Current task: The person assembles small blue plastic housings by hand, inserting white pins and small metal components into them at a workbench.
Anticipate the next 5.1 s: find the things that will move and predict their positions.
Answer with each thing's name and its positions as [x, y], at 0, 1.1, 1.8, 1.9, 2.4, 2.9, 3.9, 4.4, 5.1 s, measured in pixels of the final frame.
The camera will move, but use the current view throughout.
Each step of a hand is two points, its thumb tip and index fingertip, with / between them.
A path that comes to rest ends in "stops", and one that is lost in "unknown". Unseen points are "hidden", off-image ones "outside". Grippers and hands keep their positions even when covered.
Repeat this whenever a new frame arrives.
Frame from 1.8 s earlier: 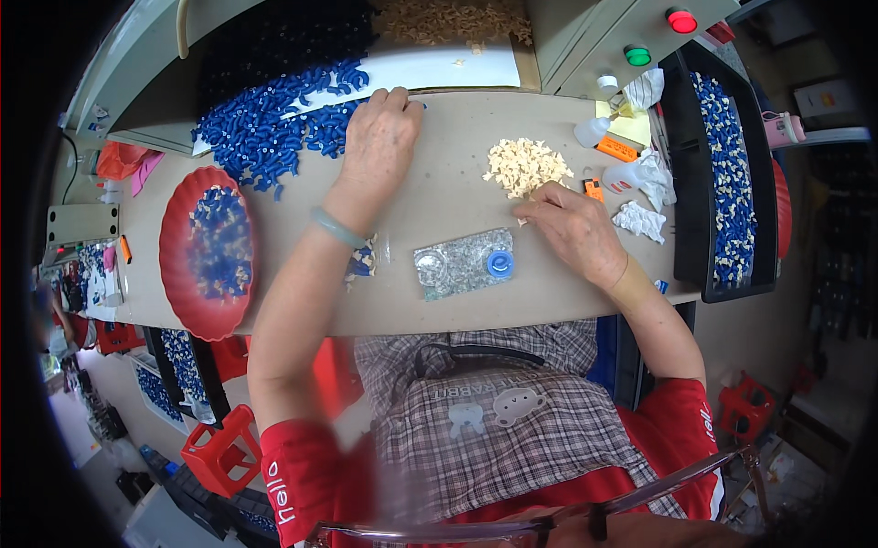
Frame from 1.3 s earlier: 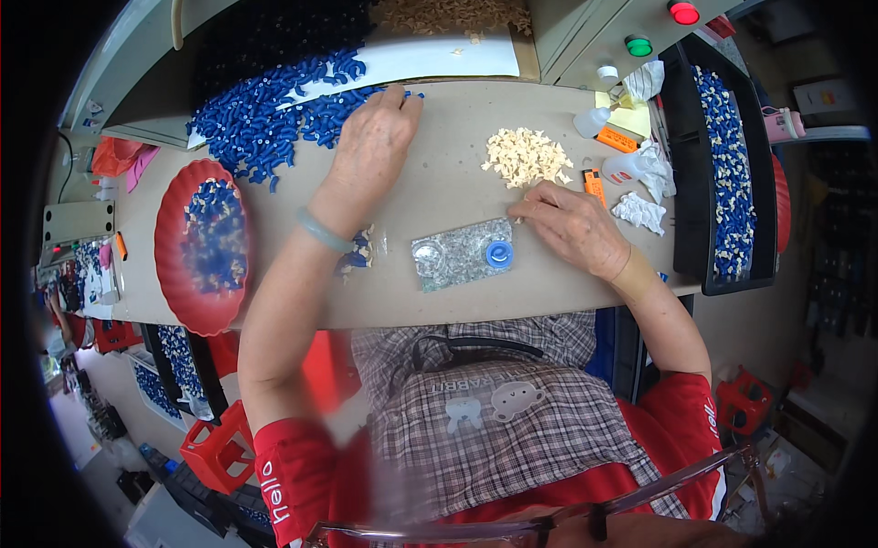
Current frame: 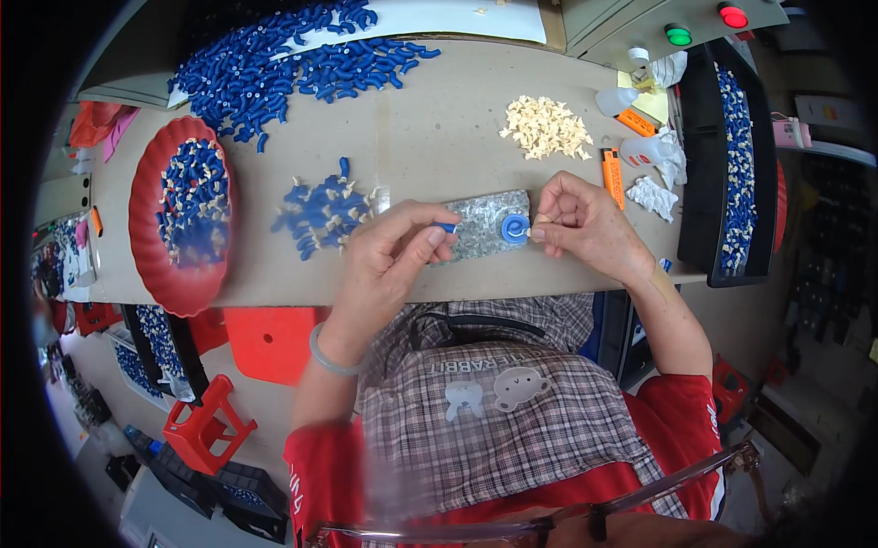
blue plastic housing: [444, 227] [484, 248] [491, 254] [495, 256] [478, 248] hidden hidden hidden hidden
small white pin: [530, 232] [509, 253] [501, 253] [503, 253] [487, 247] hidden hidden hidden hidden
blue plastic housing: hidden hidden hidden hidden hidden hidden [408, 82] [419, 93] [439, 205]
small white pin: hidden hidden hidden hidden hidden hidden hidden [550, 186] [540, 220]
left hand: [441, 231]/[453, 219] [480, 252]/[490, 239] [486, 258]/[491, 242] [488, 260]/[492, 243] [462, 253]/[473, 241] [325, 205]/[340, 174] [389, 80]/[403, 72] [405, 92]/[413, 84] [443, 214]/[435, 202]
right hand: [533, 230]/[544, 215] [517, 251]/[532, 219] [507, 252]/[525, 225] [508, 254]/[527, 225] [536, 218]/[536, 215] [552, 174]/[536, 162] [552, 183]/[556, 175] [551, 188]/[551, 179] [545, 219]/[540, 212]

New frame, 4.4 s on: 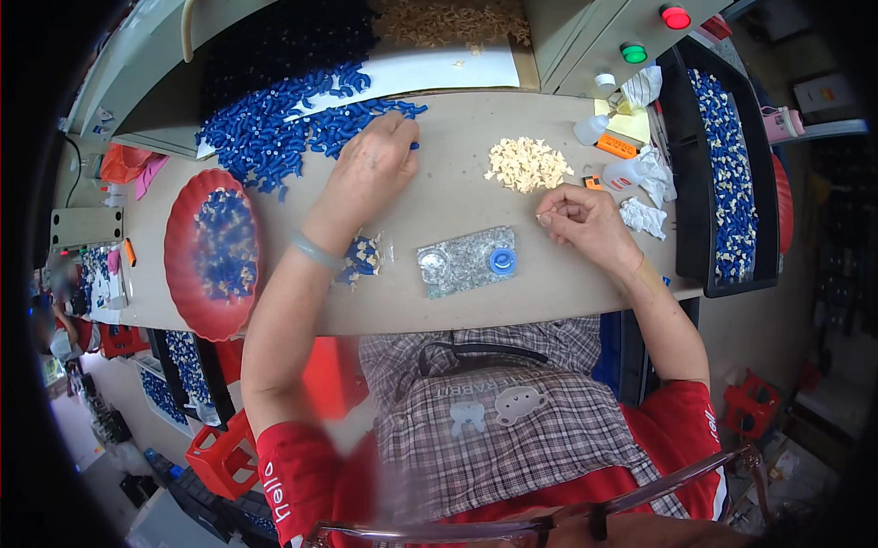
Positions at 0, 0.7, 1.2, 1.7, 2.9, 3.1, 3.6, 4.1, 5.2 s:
blue plastic housing: [414, 145] [434, 244] [442, 265] [466, 274] [491, 284] [490, 284] hidden hidden hidden
small white pin: [540, 219] [530, 251] [520, 262] [526, 260] [498, 282] [496, 280] [386, 236] hidden hidden
small white pin: hidden hidden hidden hidden hidden hidden hidden [568, 182] [528, 246]
left hand: [402, 146]/[408, 138] [438, 251]/[431, 241] [436, 269]/[445, 257] [460, 281]/[468, 266] [482, 288]/[486, 275] [480, 286]/[483, 278] [369, 244]/[372, 231] [344, 195]/[354, 175] [395, 138]/[400, 134]
right hand: [541, 220]/[541, 212] [534, 250]/[529, 244] [522, 261]/[535, 241] [529, 260]/[540, 233] [505, 280]/[518, 253] [502, 280]/[517, 255] [576, 197]/[580, 190] [575, 188]/[581, 188] [532, 246]/[530, 239]

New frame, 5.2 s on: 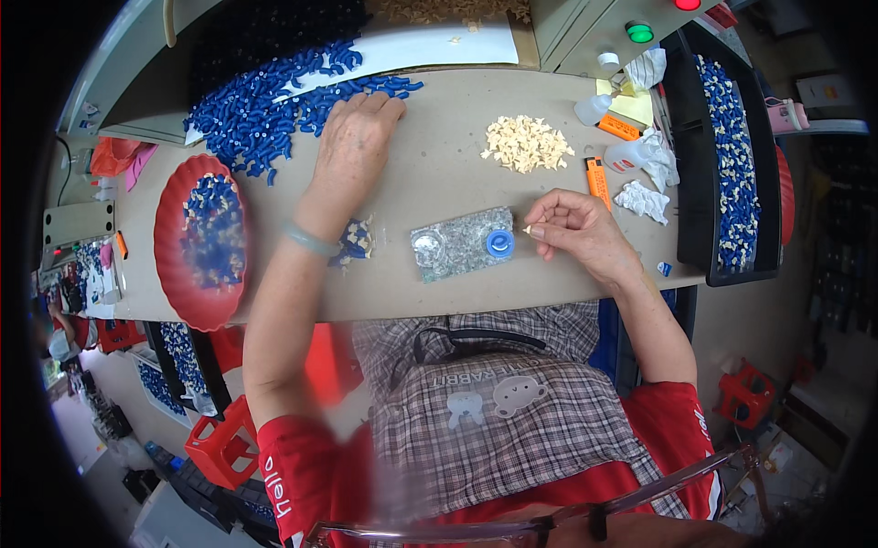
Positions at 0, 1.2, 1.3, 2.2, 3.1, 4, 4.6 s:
blue plastic housing: hidden [439, 224] [443, 229] [476, 251] [487, 260] hidden hidden
small white pin: [527, 229] [515, 244] [516, 244] [501, 250] [493, 257] hidden hidden
blue plastic housing: hidden [385, 135] [385, 135] [385, 135] [385, 135] [385, 135] [381, 160]
small white pin: hidden hidden hidden hidden hidden [562, 162] [531, 215]
left hand: [387, 117]/[393, 113] [428, 221]/[440, 213] [432, 227]/[445, 217] [476, 258]/[482, 243] [475, 262]/[483, 247] [324, 204]/[336, 180] [379, 136]/[380, 127]
right hand: [531, 229]/[529, 222] [521, 245]/[532, 222] [521, 246]/[530, 224] [511, 248]/[519, 223] [498, 257]/[508, 230] [566, 163]/[568, 157] [537, 214]/[533, 208]

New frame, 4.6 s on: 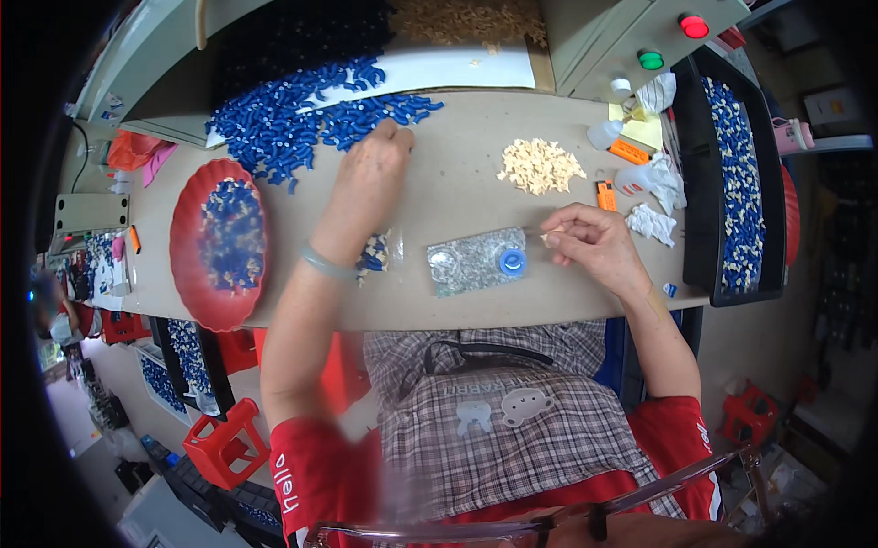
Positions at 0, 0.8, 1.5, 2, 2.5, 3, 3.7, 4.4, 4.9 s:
blue plastic housing: [403, 177] [397, 211] [485, 267] [495, 281] [500, 284] [456, 253] [390, 208] stops
small white pin: [545, 237] [527, 265] [521, 270] [506, 284] [504, 281] hidden hidden hidden hidden
blue plastic housing: hidden hidden hidden hidden hidden hidden hidden [427, 153] [444, 240]
left hand: [400, 153]/[402, 145] [400, 216]/[400, 206] [484, 274]/[493, 262] [493, 286]/[497, 273] [491, 287]/[496, 275] [365, 245]/[375, 230] [417, 129]/[425, 114] [414, 151]/[426, 137] [438, 242]/[449, 226]
right hand: [550, 236]/[546, 230] [533, 267]/[539, 252] [528, 267]/[537, 248] [512, 280]/[519, 261] [508, 283]/[517, 257] [584, 200]/[587, 191] [583, 214]/[570, 204] [567, 215]/[568, 206] [550, 252]/[545, 250]

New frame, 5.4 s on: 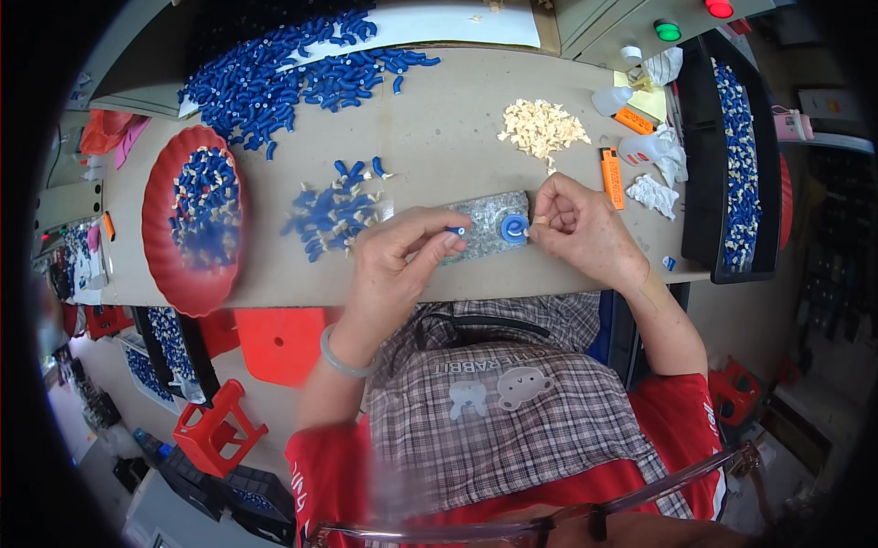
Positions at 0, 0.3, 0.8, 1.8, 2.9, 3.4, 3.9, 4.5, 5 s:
blue plastic housing: [456, 230] [467, 235] [495, 245] [439, 227] hidden hidden hidden hidden hidden
small white pin: [528, 232] [528, 232] [522, 248] [451, 226] hidden hidden hidden hidden hidden
blue plastic housing: [398, 84] [398, 84] [398, 84] [398, 84] hidden [432, 150] [445, 209] [433, 221] [481, 237]
small white pin: [551, 170] [551, 170] [551, 170] [551, 170] [555, 182] [546, 200] [536, 219] [529, 232] [532, 239]
left hand: [453, 234]/[461, 219] [463, 242]/[472, 226] [494, 253]/[496, 235] [425, 234]/[437, 220] [399, 84]/[396, 80] [418, 148]/[421, 136] [435, 206]/[446, 198] [429, 223]/[448, 211] [475, 243]/[482, 229]
right hand: [535, 233]/[544, 217] [535, 228]/[545, 213] [529, 243]/[539, 218] [556, 205]/[560, 195] [570, 191]/[565, 179] [561, 186]/[567, 181] [538, 217]/[537, 214] [532, 233]/[537, 219] [535, 236]/[542, 216]

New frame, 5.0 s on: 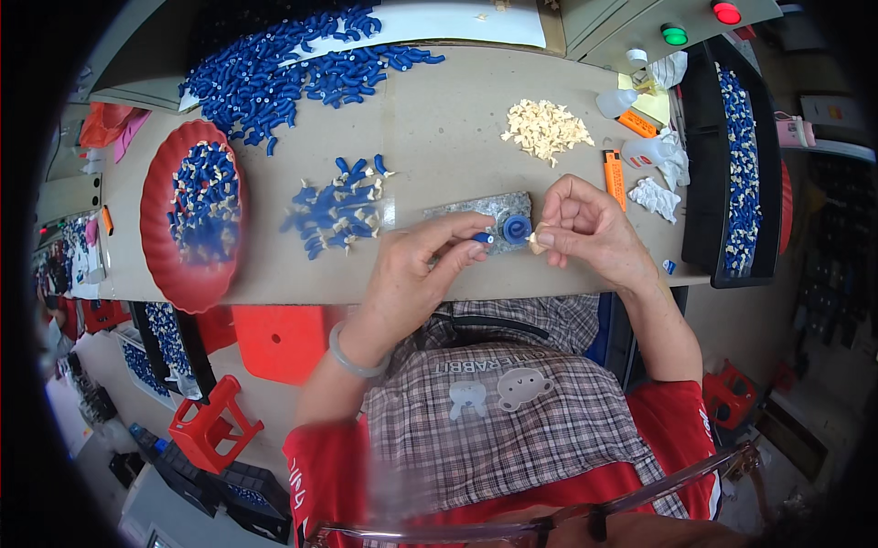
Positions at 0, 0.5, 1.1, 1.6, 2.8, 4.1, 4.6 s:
blue plastic housing: [483, 237] [498, 248] [512, 250] hidden hidden hidden hidden
small white pin: [534, 240] [514, 251] [516, 255] hidden hidden hidden hidden
blue plastic housing: hidden hidden hidden hidden [444, 91] [486, 244] [498, 251]
small white pin: hidden hidden hidden hidden [541, 216] [537, 247] [514, 256]
left hand: [476, 243]/[484, 229] [490, 254]/[495, 236] [492, 254]/[503, 241] [344, 210]/[357, 184] [435, 91]/[443, 80] [479, 251]/[489, 231] [497, 260]/[498, 245]
right hand: [537, 237]/[544, 217] [521, 247]/[528, 224] [517, 252]/[530, 223] [563, 175]/[567, 167] [548, 214]/[547, 210] [542, 242]/[550, 220] [518, 252]/[530, 227]

